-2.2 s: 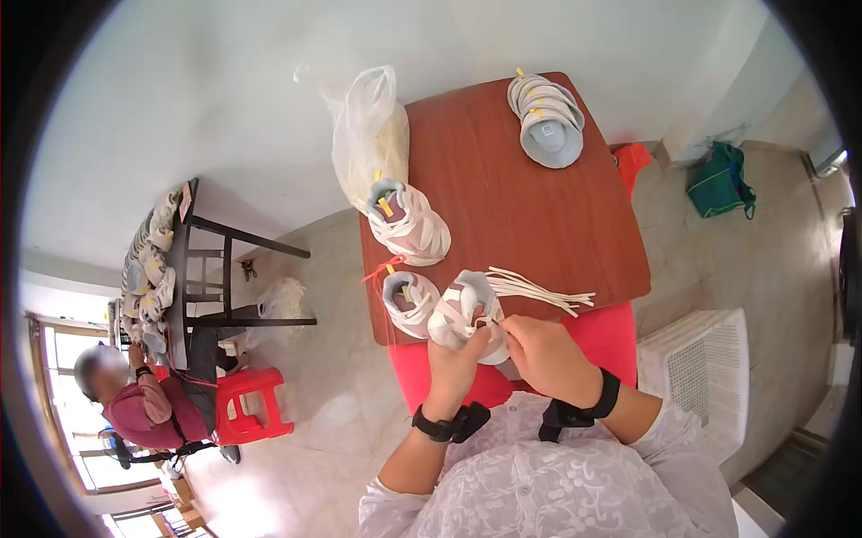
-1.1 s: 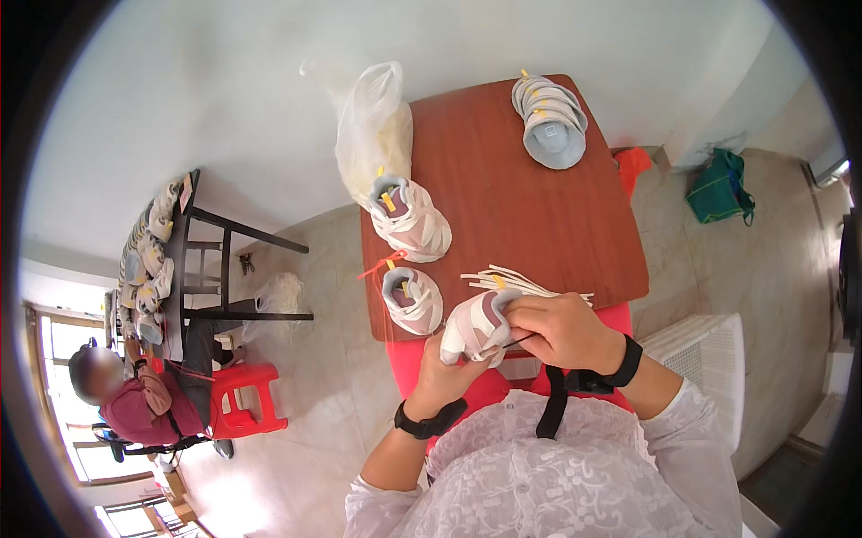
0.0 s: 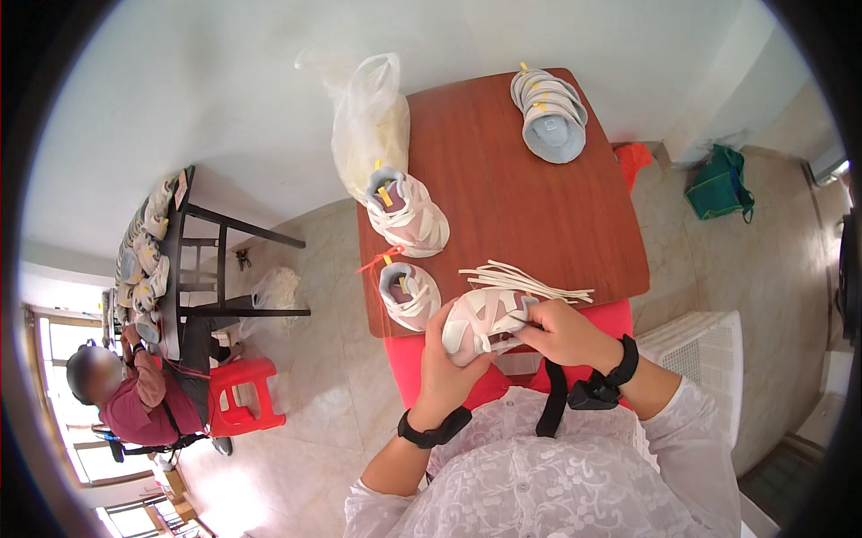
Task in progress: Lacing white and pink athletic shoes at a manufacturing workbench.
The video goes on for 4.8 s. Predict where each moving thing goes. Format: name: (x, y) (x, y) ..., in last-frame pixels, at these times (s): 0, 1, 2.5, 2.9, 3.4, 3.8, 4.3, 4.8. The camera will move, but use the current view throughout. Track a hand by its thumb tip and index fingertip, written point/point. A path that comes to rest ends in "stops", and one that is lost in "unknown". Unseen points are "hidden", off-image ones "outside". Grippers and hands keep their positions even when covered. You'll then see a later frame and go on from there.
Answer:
white and pink shoe upper: (482, 324) (480, 324) (465, 320) (472, 322) (469, 320) (478, 321) (462, 320) (480, 345)
left hand: (493, 355)/(452, 301) (508, 352)/(471, 310) (480, 345)/(457, 308) (496, 350)/(475, 314) (494, 345)/(473, 314) (493, 345)/(476, 324) (484, 349)/(466, 309) (454, 371)/(456, 305)
right hand: (516, 337)/(514, 331) (509, 340)/(511, 344) (512, 322)/(513, 311) (498, 341)/(499, 329) (498, 342)/(499, 330) (505, 334)/(511, 330) (496, 344)/(502, 329) (524, 357)/(514, 345)

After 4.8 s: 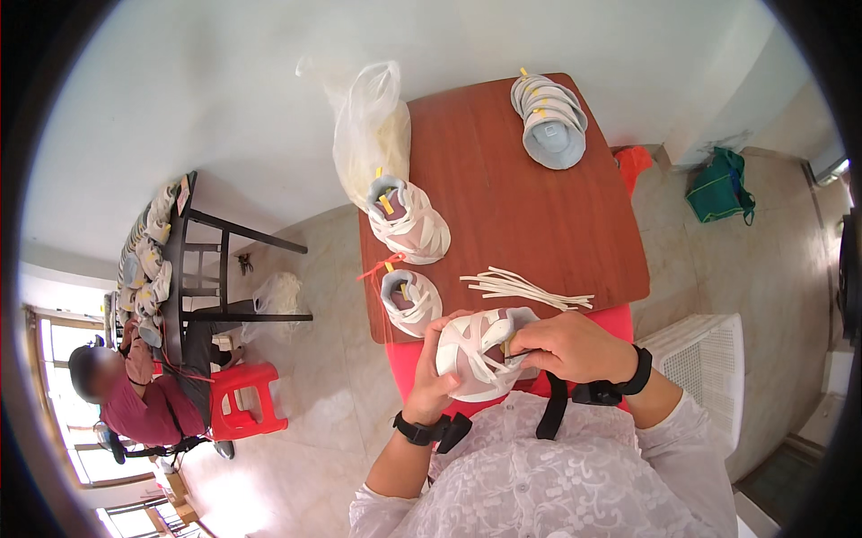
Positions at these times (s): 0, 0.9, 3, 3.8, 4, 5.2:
white and pink shoe upper: (481, 352) (483, 335) stops
thin green-handled lacing tool: (521, 352) (544, 366) hidden hidden hidden (528, 331)
left hand: (454, 378)/(457, 312) (485, 379)/(468, 324) (484, 356)/(487, 338) (490, 353)/(488, 334) (485, 350)/(481, 329) (476, 342)/(480, 321)
right hand: (525, 364)/(514, 352) (540, 348)/(529, 339) (504, 350)/(498, 322) (503, 331)/(500, 317) (501, 333)/(497, 320) (498, 339)/(504, 335)

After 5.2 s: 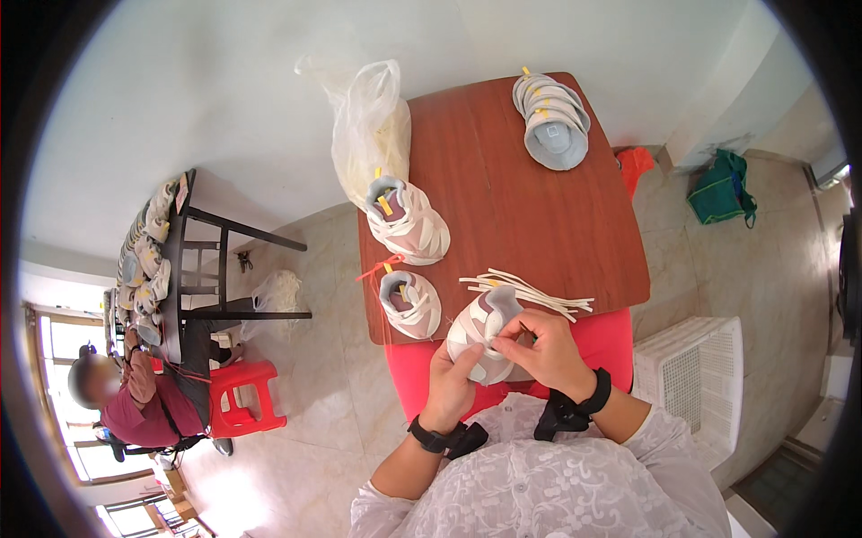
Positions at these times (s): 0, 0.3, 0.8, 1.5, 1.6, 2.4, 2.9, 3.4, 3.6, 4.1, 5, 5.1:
white and pink shoe upper: (481, 332) (482, 338) (482, 346) (472, 338) (472, 338) (467, 335) (468, 331) (458, 322) (461, 328) (477, 337) stops
thin green-handled lacing tool: (527, 335) (528, 335) (525, 337) (493, 351) (493, 352) (490, 352) (500, 355) (487, 340) (523, 339) (510, 337) (503, 347) (508, 348)
left hand: (474, 345)/(479, 325) (485, 349)/(484, 329) (486, 355)/(486, 336) (468, 347)/(467, 327) (468, 348)/(467, 328) (470, 351)/(467, 335) (478, 355)/(475, 338) (463, 339)/(454, 323) (457, 336)/(451, 317) (479, 349)/(477, 327) stops
right hand: (497, 343)/(503, 339) (500, 347)/(508, 346) (501, 357)/(511, 355) (508, 358)/(507, 352) (507, 358)/(508, 353) (506, 363)/(509, 360) (501, 365)/(505, 356) (503, 355)/(508, 352) (511, 345)/(514, 336) (497, 350)/(497, 335) (505, 352)/(511, 346) (503, 353)/(510, 346)

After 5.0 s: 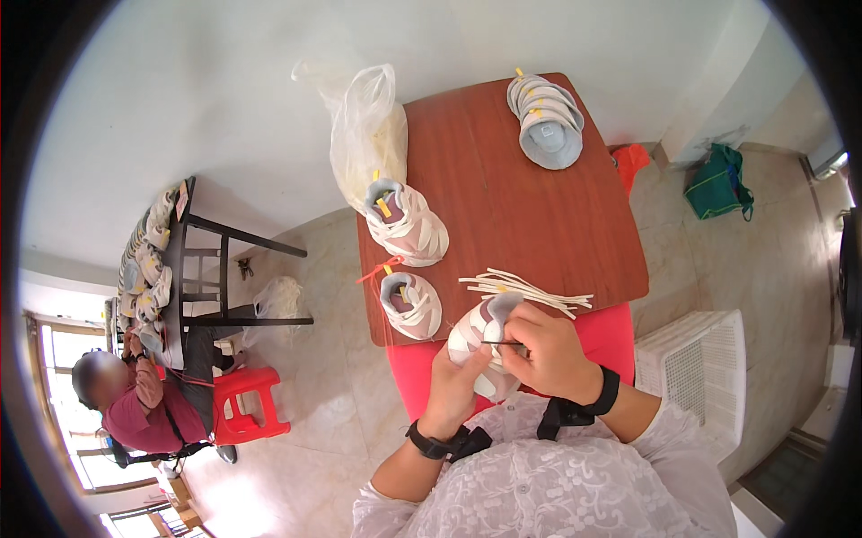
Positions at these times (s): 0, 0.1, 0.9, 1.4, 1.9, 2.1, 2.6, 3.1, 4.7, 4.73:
white and pink shoe upper: (482, 340) (479, 339) (468, 326) (443, 366) (448, 346) (452, 338) (450, 341) (456, 343) (462, 336) (462, 335)
thin green-handled lacing tool: (504, 343) (509, 344) (525, 337) (465, 394) (471, 375) (474, 367) (479, 350) (475, 348) (506, 332) (506, 332)
left hand: (485, 348)/(486, 326) (482, 346)/(482, 327) (473, 351)/(472, 330) (430, 372)/(447, 335) (452, 377)/(441, 333) (446, 351)/(435, 327) (459, 358)/(445, 338) (458, 356)/(451, 335) (469, 350)/(462, 330) (469, 349)/(462, 330)
right hand: (505, 348)/(511, 342) (504, 349)/(510, 342) (503, 346)/(510, 335) (471, 396)/(482, 381) (480, 370)/(489, 344) (498, 354)/(504, 341) (493, 354)/(494, 342) (492, 357)/(486, 343) (487, 345)/(490, 336) (486, 345)/(489, 337)

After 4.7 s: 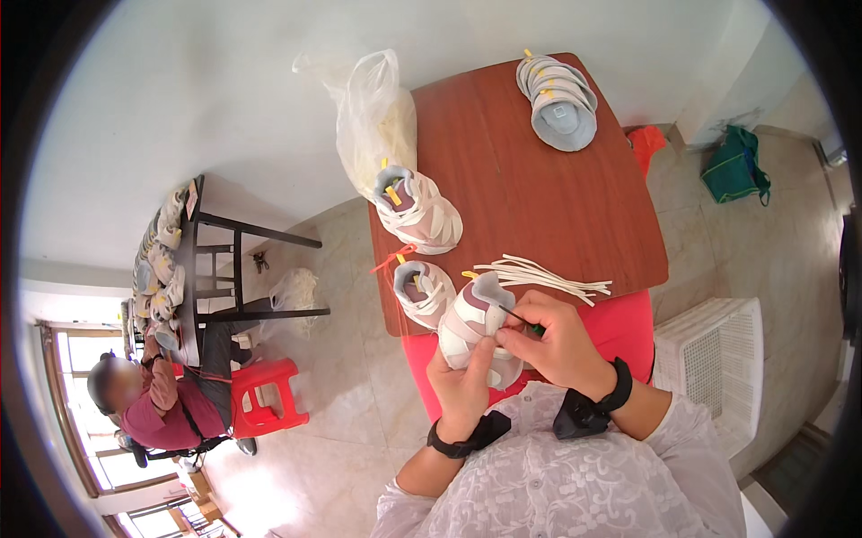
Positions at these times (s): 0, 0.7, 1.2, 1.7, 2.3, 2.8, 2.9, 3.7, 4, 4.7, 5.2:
white and pink shoe upper: (477, 325) (486, 315) (477, 355) (479, 330) (475, 332) (477, 335) (477, 335) (479, 333) (477, 331) (481, 329) (488, 334)
thin green-handled lacing tool: (523, 321) (517, 328) (505, 415) (505, 380) (504, 340) (507, 339) (503, 344) (510, 343) (508, 344) (507, 345) (507, 360)
left hand: (484, 340)/(477, 319) (496, 350)/(491, 327) (434, 356)/(434, 321) (474, 350)/(464, 321) (482, 347)/(474, 328) (477, 345)/(471, 327) (479, 346)/(472, 328) (479, 346)/(472, 328) (486, 349)/(477, 329) (487, 346)/(478, 327) (482, 341)/(482, 319)
right hand: (502, 335)/(505, 327) (511, 329)/(525, 329) (506, 393)/(495, 383) (507, 365)/(510, 337) (522, 349)/(514, 330) (527, 348)/(526, 338) (522, 354)/(521, 344) (525, 351)/(524, 340) (521, 350)/(525, 344) stops

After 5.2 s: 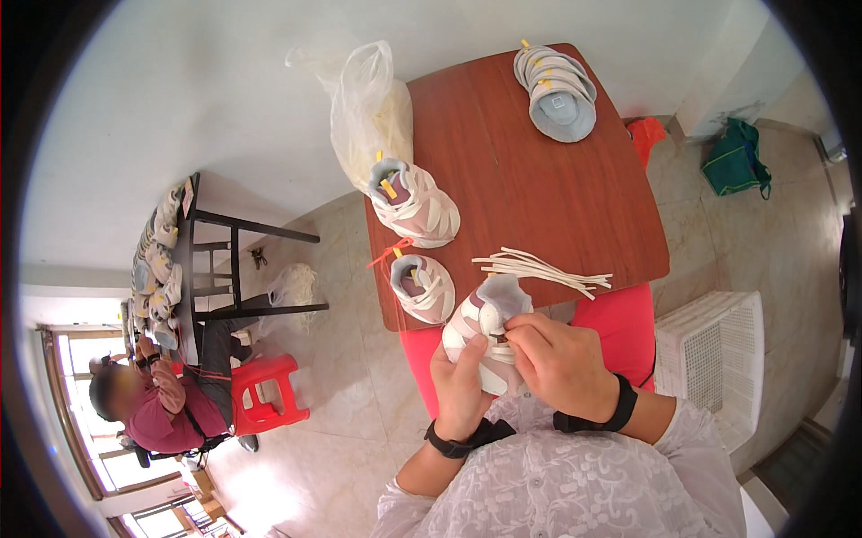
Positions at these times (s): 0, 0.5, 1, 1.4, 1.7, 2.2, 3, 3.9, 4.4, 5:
white and pink shoe upper: (485, 330) (482, 318) (478, 328) (472, 338) (479, 338) (476, 335) (478, 318) (477, 358) (476, 367) (488, 338)
thin green-handled lacing tool: (505, 356) (505, 372) (505, 389) (509, 363) (512, 337) (500, 348) hidden (508, 414) (505, 432) (498, 398)
left hand: (479, 336)/(479, 314) (494, 341)/(484, 321) (486, 360)/(470, 332) (480, 359)/(461, 344) (485, 354)/(476, 326) (483, 350)/(474, 328) (493, 336)/(481, 318) (454, 382)/(460, 339) (478, 383)/(452, 341) (499, 373)/(487, 345)
right hand: (516, 345)/(519, 338) (524, 351)/(528, 341) (501, 377)/(498, 363) (498, 399)/(488, 379) (503, 352)/(506, 328) (511, 352)/(526, 345) (516, 348)/(522, 337) (500, 394)/(497, 383) (497, 407)/(502, 395) (514, 380)/(511, 372)

